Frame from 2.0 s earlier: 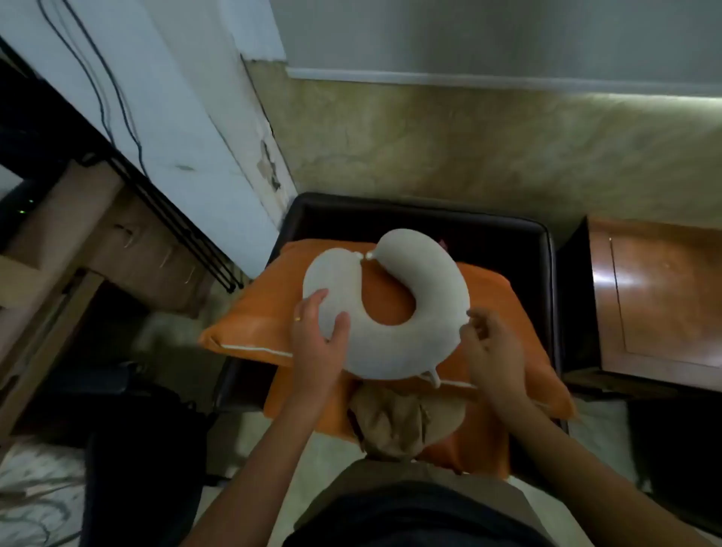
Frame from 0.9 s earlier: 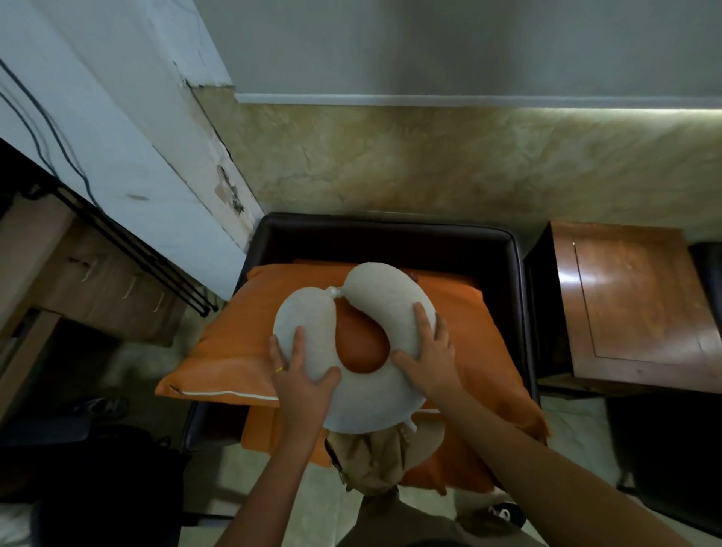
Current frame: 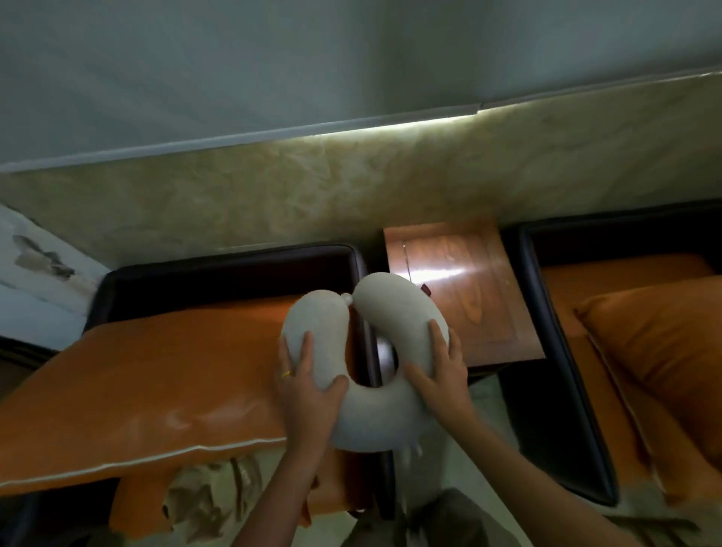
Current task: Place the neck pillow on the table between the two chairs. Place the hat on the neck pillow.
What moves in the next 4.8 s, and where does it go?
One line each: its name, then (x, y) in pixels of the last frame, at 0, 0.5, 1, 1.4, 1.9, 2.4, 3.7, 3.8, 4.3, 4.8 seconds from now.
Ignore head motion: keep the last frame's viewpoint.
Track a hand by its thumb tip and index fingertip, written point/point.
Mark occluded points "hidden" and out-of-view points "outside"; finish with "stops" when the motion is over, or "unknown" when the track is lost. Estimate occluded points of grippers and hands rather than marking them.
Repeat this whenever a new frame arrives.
grey U-shaped neck pillow: (368, 365) (431, 299) (438, 274) (439, 271) (438, 263) (433, 253) stops
left hand: (345, 377)/(308, 331) (415, 294)/(383, 256) (427, 268)/(407, 239) (435, 267)/(411, 254) (429, 257)/(411, 238) (411, 304)/(397, 299) outside outside outside outside
right hand: (405, 363)/(434, 316) (466, 287)/(490, 255) (467, 260)/(483, 241) (465, 263)/(472, 243) (462, 255)/(469, 237) (467, 270)/(469, 252) outside outside outside outside/(226, 526)

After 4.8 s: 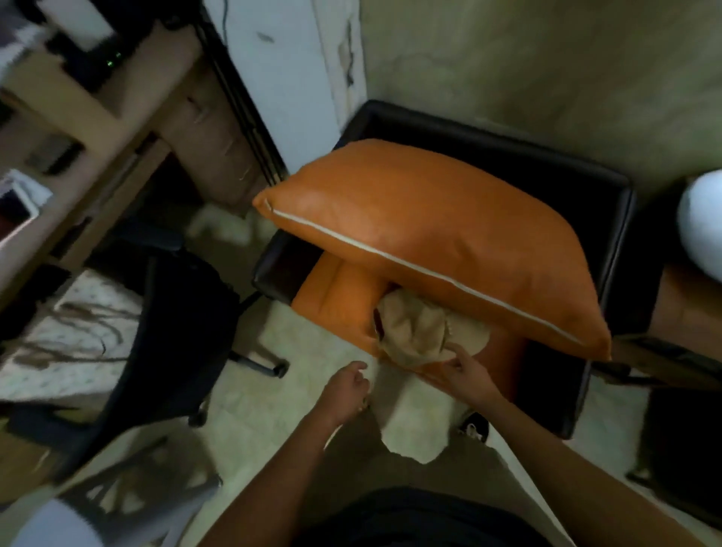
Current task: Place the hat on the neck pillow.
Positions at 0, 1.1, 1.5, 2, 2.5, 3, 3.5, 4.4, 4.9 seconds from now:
khaki baseball cap: (426, 330) (422, 342) (417, 374) outside outside outside outside outside outside
left hand: (365, 380)/(367, 366) (385, 345)/(387, 316) (379, 379)/(389, 343) (552, 500)/(571, 439) outside outside outside outside outside
right hand: (424, 370)/(439, 351) (452, 349)/(476, 352) (446, 382)/(453, 379) outside/(633, 521) outside outside outside outside outside

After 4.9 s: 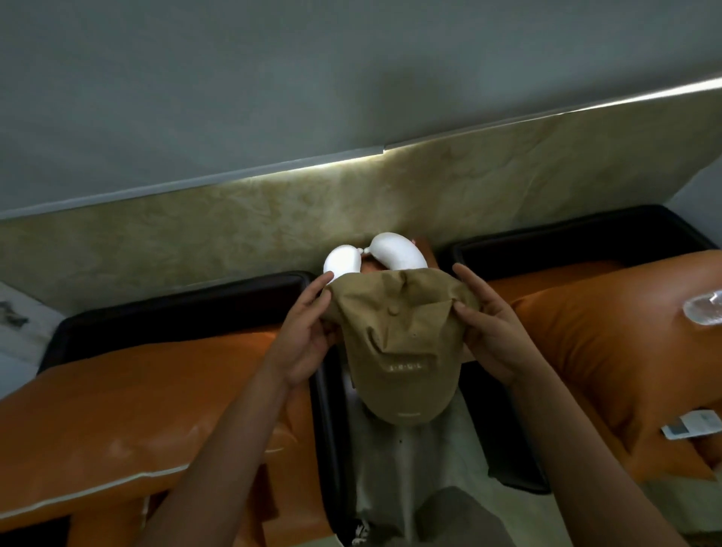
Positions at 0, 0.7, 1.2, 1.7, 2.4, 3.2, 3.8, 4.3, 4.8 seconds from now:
khaki baseball cap: (399, 342) (377, 300) (377, 289) (370, 306) (383, 309) (382, 274) (378, 272) stops
left hand: (333, 291)/(337, 275) (331, 275)/(334, 253) (322, 253)/(328, 266) (322, 248)/(328, 235) (349, 245)/(353, 228) (349, 236)/(346, 229) (377, 260)/(347, 255) (367, 264)/(351, 257) (373, 428)/(360, 421)
right hand: (453, 306)/(450, 269) (407, 273)/(396, 234) (418, 243)/(414, 245) (395, 262)/(389, 227) (417, 265)/(399, 217) (394, 237)/(394, 214) (391, 259)/(406, 239) (392, 256)/(405, 241) (417, 339)/(422, 334)

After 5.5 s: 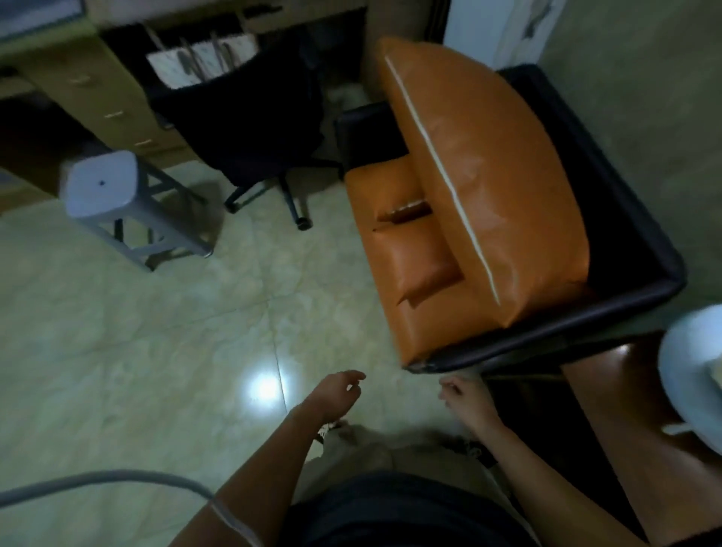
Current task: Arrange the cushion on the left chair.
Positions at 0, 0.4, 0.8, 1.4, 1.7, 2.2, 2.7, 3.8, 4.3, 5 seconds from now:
large orange cushion with white zipper: (491, 180) (491, 180) (491, 180) (491, 180) (491, 180) (475, 174) (481, 182) (524, 187) (532, 187) (541, 191)
left hand: (357, 386)/(363, 376) (252, 374)/(262, 368) (239, 312)/(247, 311) (301, 180)/(307, 188) (337, 131)/(348, 136) (428, 85)/(451, 73) (444, 115)/(473, 89) (547, 87)/(557, 81) (582, 70)/(591, 66) (551, 113)/(563, 102)
right hand: (444, 389)/(438, 390) (342, 352)/(340, 351) (325, 268)/(319, 270) (360, 183)/(358, 187) (381, 142)/(391, 148) (443, 153)/(474, 140) (463, 174)/(505, 148) (572, 137)/(599, 146) (591, 150)/(616, 155) (575, 149)/(597, 154)

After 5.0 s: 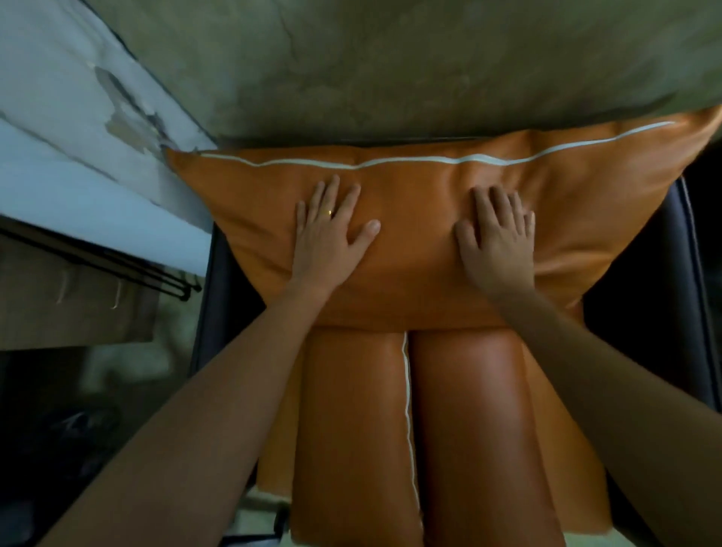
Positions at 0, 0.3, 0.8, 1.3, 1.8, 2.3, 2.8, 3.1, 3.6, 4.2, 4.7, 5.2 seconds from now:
large orange cushion with white zipper: (417, 231) (413, 223) (413, 223) (413, 223) (413, 223) (413, 223) (413, 223) (413, 223) (413, 223) (425, 233) (406, 230) (437, 224)
small orange cushion: (355, 434) (355, 434) (366, 420) (371, 432) (352, 456) (334, 454) (299, 426) (284, 382) (267, 407) (304, 397) stops
left hand: (375, 222)/(354, 186) (373, 348)/(337, 302) (323, 428)/(296, 408) (305, 474)/(286, 434) (292, 494)/(278, 452) (296, 530)/(242, 463) (268, 480)/(222, 443) (260, 424)/(218, 394) (275, 416)/(237, 384) (423, 284)/(408, 206) (448, 280)/(427, 207) (482, 273)/(466, 197)
right hand: (464, 221)/(480, 189) (427, 326)/(448, 280) (366, 413)/(383, 373) (356, 434)/(386, 394) (358, 458)/(387, 430) (345, 463)/(360, 436) (311, 456)/(346, 426) (298, 417)/(319, 396) (352, 376)/(366, 342) (595, 191)/(660, 155) (615, 193)/(652, 148) (694, 183)/(706, 142)

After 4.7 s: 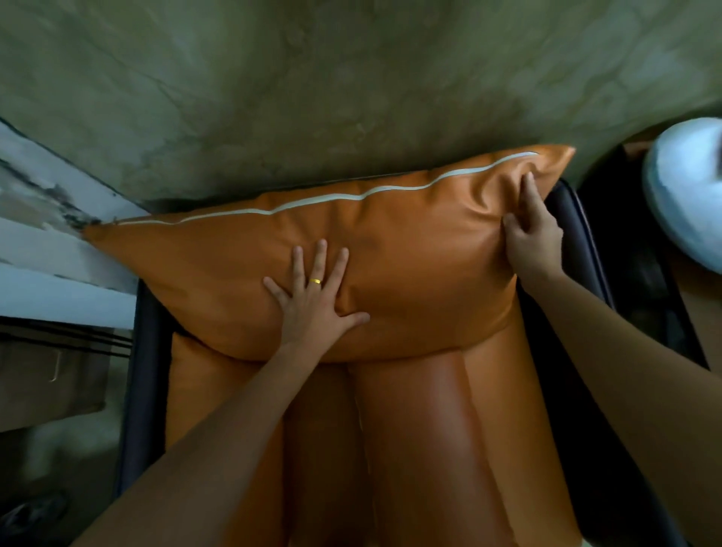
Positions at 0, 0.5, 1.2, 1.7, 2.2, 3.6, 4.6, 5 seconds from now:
large orange cushion with white zipper: (344, 265) (371, 257) (373, 262) stops
small orange cushion: (429, 451) (429, 451) (429, 451) (429, 451) (429, 451) (429, 451) (472, 516) (535, 513)
left hand: (373, 316)/(342, 248) (403, 306)/(375, 236) (238, 249)/(221, 224) (335, 330)/(338, 274) (326, 383)/(339, 327) (361, 373)/(331, 328) (451, 534)/(418, 462) (508, 531)/(482, 462)
right hand: (510, 218)/(533, 175) (569, 205)/(574, 167) (505, 223)/(517, 190) (408, 320)/(396, 274) (422, 370)/(394, 332) (483, 383)/(496, 347) (536, 546)/(553, 503) outside/(610, 506)

